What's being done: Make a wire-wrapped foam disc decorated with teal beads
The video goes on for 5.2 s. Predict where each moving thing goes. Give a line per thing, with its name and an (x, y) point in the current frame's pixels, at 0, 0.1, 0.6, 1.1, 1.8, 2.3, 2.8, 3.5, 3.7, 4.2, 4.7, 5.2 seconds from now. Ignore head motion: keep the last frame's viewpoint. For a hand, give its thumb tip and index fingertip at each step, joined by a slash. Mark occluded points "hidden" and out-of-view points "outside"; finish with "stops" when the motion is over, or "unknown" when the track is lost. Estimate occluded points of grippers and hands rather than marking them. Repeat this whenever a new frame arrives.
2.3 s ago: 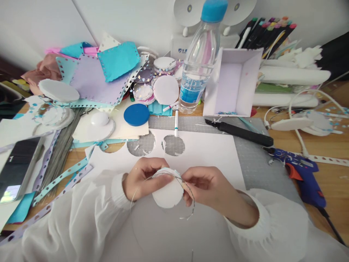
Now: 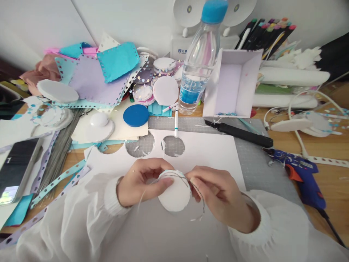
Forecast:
white foam disc with attached coiled wire: (174, 191) (173, 195) (168, 190) (171, 195) (168, 194) (175, 198) (174, 202) (189, 191) (187, 190) (204, 175) (201, 173) (225, 165)
left hand: (173, 180)/(177, 180) (174, 183)/(177, 183) (176, 196)/(179, 197) (177, 201)/(174, 203) (178, 197)/(186, 205) (173, 185)/(170, 202) (172, 186)/(161, 206) (159, 156)/(151, 175) (157, 157)/(143, 183) (169, 183)/(168, 180) (166, 178)/(167, 181) (175, 180)/(172, 195)
right hand: (190, 179)/(187, 192) (185, 185)/(188, 198) (182, 185)/(180, 186) (185, 196)/(190, 201) (182, 191)/(181, 197) (186, 198)/(205, 210) (187, 208)/(201, 211) (198, 177)/(211, 194) (196, 174)/(208, 193) (209, 160)/(210, 181) (208, 157)/(216, 181) (215, 157)/(222, 179)

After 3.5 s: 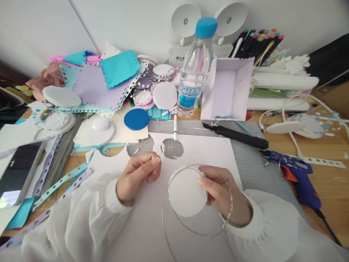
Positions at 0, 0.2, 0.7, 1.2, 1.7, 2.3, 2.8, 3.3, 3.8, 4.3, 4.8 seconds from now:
white foam disc with attached coiled wire: (187, 191) (186, 190) (201, 176) (198, 174) (220, 166) (220, 176) (185, 186) (180, 190) (170, 181) (168, 185) (171, 183)
left hand: (159, 158)/(151, 177) (157, 159)/(143, 184) (168, 184)/(167, 181) (165, 179)/(166, 182) (173, 181)/(171, 196) (176, 187)/(174, 206) (168, 207)/(183, 163) (174, 224)/(183, 162) (169, 229)/(171, 159) (171, 235)/(167, 164) (177, 224)/(168, 165)
right hand: (195, 178)/(209, 195) (194, 175)/(205, 193) (205, 161)/(207, 182) (204, 159)/(212, 182) (211, 159)/(218, 179) (207, 164)/(218, 187) (194, 164)/(195, 181) (187, 169)/(190, 188) (205, 173)/(202, 181) (178, 205)/(187, 201) (194, 197)/(180, 201)

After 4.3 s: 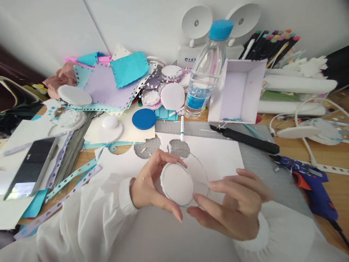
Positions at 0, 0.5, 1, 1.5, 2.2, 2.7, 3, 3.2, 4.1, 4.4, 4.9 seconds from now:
white foam disc with attached coiled wire: (177, 184) (179, 182) (179, 185) (179, 183) (180, 185) (183, 188) (183, 180) (183, 179) (185, 168) (181, 160) (183, 166)
left hand: (179, 234)/(176, 164) (185, 223)/(177, 164) (184, 227)/(177, 167) (183, 227)/(176, 167) (177, 217)/(184, 169) (176, 197)/(195, 174) (174, 174)/(192, 162) (175, 168)/(194, 163) (180, 172)/(191, 168) (177, 165)/(186, 158) (177, 169)/(186, 160)
right hand: (186, 205)/(195, 201) (202, 197)/(189, 201) (205, 193)/(193, 198) (195, 201)/(185, 204) (201, 203)/(185, 204) (205, 215)/(191, 204) (205, 195)/(190, 196) (205, 195)/(189, 196) (196, 186)/(182, 184) (209, 178)/(210, 174) (199, 173)/(206, 183)

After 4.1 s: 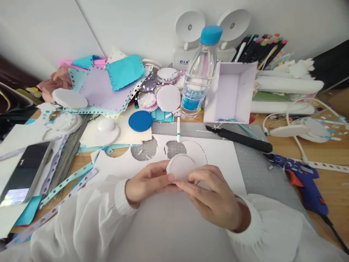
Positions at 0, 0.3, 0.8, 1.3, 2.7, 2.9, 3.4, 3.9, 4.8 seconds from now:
white foam disc with attached coiled wire: (181, 169) (177, 161) (180, 167) (179, 181) (159, 174) (157, 169) (153, 169) (152, 173) (165, 186)
left hand: (176, 173)/(187, 169) (173, 167)/(182, 159) (174, 170)/(182, 161) (172, 177)/(183, 163) (176, 213)/(181, 161) (169, 201)/(177, 159) (169, 191)/(172, 154) (173, 197)/(173, 156) (177, 222)/(188, 182)
right hand: (192, 187)/(178, 185) (204, 178)/(205, 174) (195, 174)/(202, 184) (197, 167)/(203, 178) (188, 206)/(179, 206) (186, 196)/(184, 204) (197, 191)/(202, 183) (191, 174)/(192, 175) (191, 189)/(183, 191)

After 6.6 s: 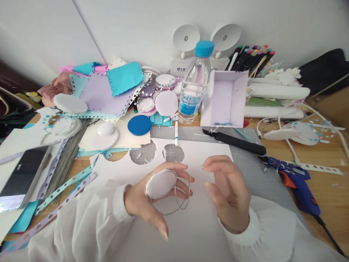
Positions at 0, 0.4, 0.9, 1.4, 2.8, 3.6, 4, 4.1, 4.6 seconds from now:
white foam disc with attached coiled wire: (161, 183) (160, 178) (160, 177) (161, 181) (166, 189) (170, 193) (169, 192) (167, 191) (162, 187)
left hand: (162, 255)/(185, 169) (170, 230)/(179, 169) (167, 218)/(179, 170) (166, 243)/(188, 173) (174, 245)/(176, 163) (168, 251)/(187, 171) (171, 248)/(186, 167) (168, 240)/(185, 165) (175, 209)/(184, 170)
right hand: (207, 182)/(205, 172) (187, 201)/(178, 199) (197, 201)/(182, 203) (191, 201)/(180, 203) (186, 212)/(184, 167) (185, 208)/(180, 176) (184, 202)/(176, 174) (183, 200)/(176, 170) (187, 190)/(183, 170)

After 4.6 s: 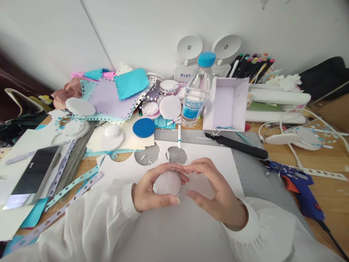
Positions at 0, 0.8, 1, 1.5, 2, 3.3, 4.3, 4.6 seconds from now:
white foam disc with attached coiled wire: (167, 186) (170, 192) (171, 196) (171, 194) (168, 186) (178, 187) (181, 189) (182, 191)
left hand: (179, 207)/(188, 171) (183, 212)/(191, 182) (183, 216)/(192, 185) (184, 220)/(190, 184) (178, 214)/(177, 159) (178, 174)/(180, 168) (175, 182)/(180, 174) (175, 201)/(185, 170)
right hand: (190, 190)/(186, 171) (208, 186)/(203, 184) (196, 186)/(188, 182) (195, 186)/(184, 181) (188, 172)/(188, 173) (183, 175)/(182, 169) (189, 176)/(183, 176) (191, 176)/(188, 177)

